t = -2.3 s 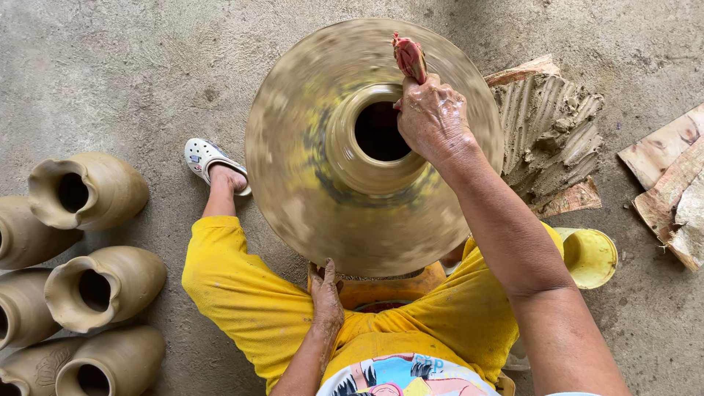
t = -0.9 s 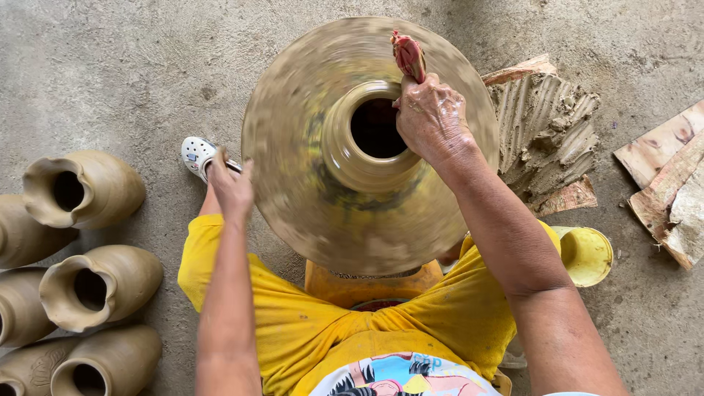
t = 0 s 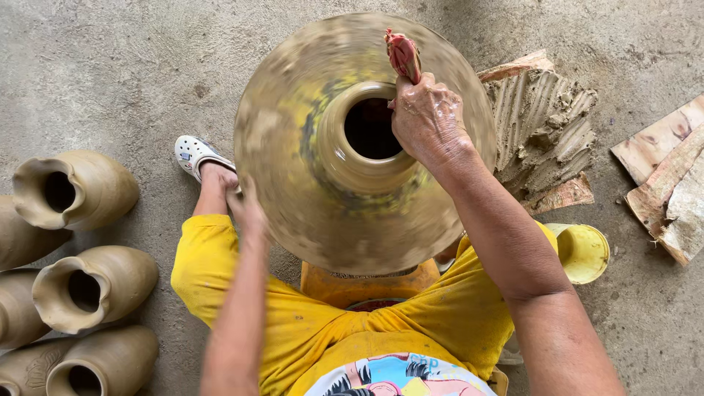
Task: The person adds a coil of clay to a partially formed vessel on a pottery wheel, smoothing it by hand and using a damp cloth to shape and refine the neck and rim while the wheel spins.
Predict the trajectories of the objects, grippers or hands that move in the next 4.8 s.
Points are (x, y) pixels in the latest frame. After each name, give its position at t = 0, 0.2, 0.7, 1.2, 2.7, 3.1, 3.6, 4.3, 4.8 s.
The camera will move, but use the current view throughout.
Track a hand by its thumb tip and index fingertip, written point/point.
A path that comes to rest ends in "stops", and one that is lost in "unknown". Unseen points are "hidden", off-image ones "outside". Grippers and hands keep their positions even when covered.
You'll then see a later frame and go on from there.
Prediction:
left hand: (247, 187)/(242, 189) (309, 246)/(290, 253) (274, 205)/(260, 204) (246, 137)/(204, 117) (313, 257)/(293, 251) (313, 253)/(292, 246) (246, 135)/(211, 119) (236, 131)/(201, 113) (333, 256)/(313, 256)

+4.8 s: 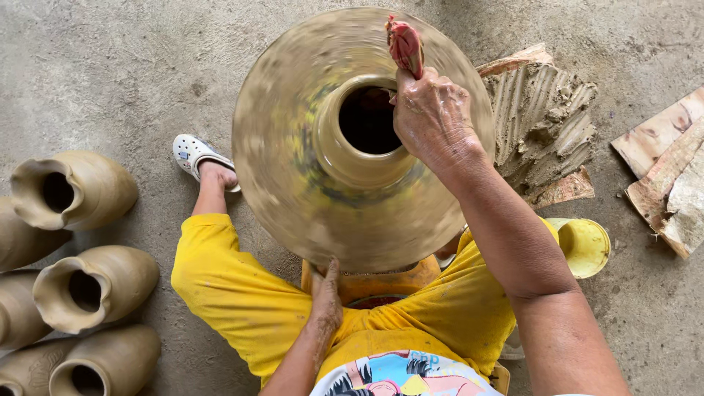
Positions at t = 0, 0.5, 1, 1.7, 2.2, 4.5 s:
round pottery wheel: (363, 141) (364, 140) (362, 141) (353, 161) (340, 157) (493, 258)
tall wet clay vessel: (366, 130) (365, 131) (364, 132) (352, 157) (337, 151) (520, 268)
red damp cloth: (405, 48) (408, 47) (411, 47) (409, 42) (414, 32) (649, 280)
left hand: (332, 257)/(312, 257) (328, 258)/(299, 257) (326, 258)/(298, 256) (326, 258)/(303, 251) (325, 253)/(303, 250) (313, 260)/(305, 238)
right hand: (401, 95)/(414, 84) (402, 95)/(416, 78) (402, 97)/(415, 76) (401, 98)/(416, 89) (402, 93)/(422, 83) outside

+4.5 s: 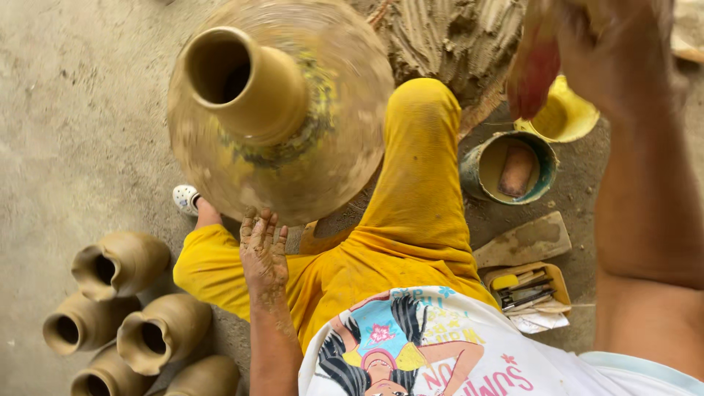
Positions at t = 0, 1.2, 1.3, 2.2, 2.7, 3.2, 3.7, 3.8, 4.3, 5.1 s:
red damp cloth: (533, 68) hidden hidden hidden (466, 166) (524, 171) (547, 174) (550, 167) (541, 148) outside
left hand: (258, 224)/(249, 210) (255, 242)/(251, 224) (255, 242)/(251, 224) (251, 250)/(248, 231) (355, 200)/(353, 160) (513, 159)/(544, 133) (548, 181)/(562, 171) (566, 180)/(575, 163) (630, 124)/(633, 104) (412, 93)/(378, 46)
right hand: (577, 10)/outside (452, 175)/(452, 175) (449, 176)/(451, 176) (439, 167)/(442, 172) (484, 147)/(476, 150) (510, 169)/(540, 147) (487, 192)/(487, 179) (492, 190)/(484, 185) (469, 187)/(464, 169) (478, 10)/outside

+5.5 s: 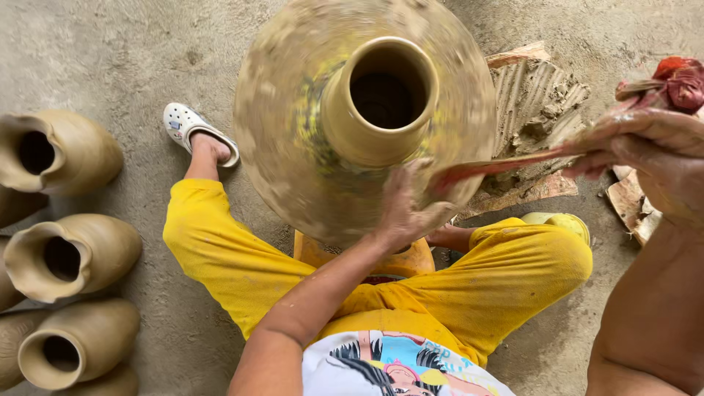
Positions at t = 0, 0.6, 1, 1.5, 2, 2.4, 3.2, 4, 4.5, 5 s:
round pottery wheel: (365, 121) (365, 121) (365, 121) (344, 136) (337, 133) (331, 122) stops
tall wet clay vessel: (381, 102) (381, 102) (381, 102) (317, 101) (319, 98) (311, 91) (310, 84) (307, 77) (307, 74) (301, 72)
red damp cloth: (572, 148) (506, 97) (404, 122) (382, 157) (381, 157) (383, 162) (384, 156) (384, 150) (383, 150) (377, 149)
left hand: (450, 210)/(428, 160) (426, 173)/(423, 159) (356, 180)/(354, 174) (257, 92)/(199, 76) (305, 229)/(248, 227) (334, 158)/(304, 107) (328, 153)/(300, 115) (334, 150)/(301, 114) stops
right hand: (623, 136)/(597, 136) (585, 46)/(565, 25) (380, 175)/(413, 87) (365, 175)/(390, 112) (364, 174)/(390, 107) (372, 174)/(400, 104) (368, 170)/(394, 101) (364, 168)/(402, 91) (364, 166)/(404, 90) (358, 169)/(406, 83)

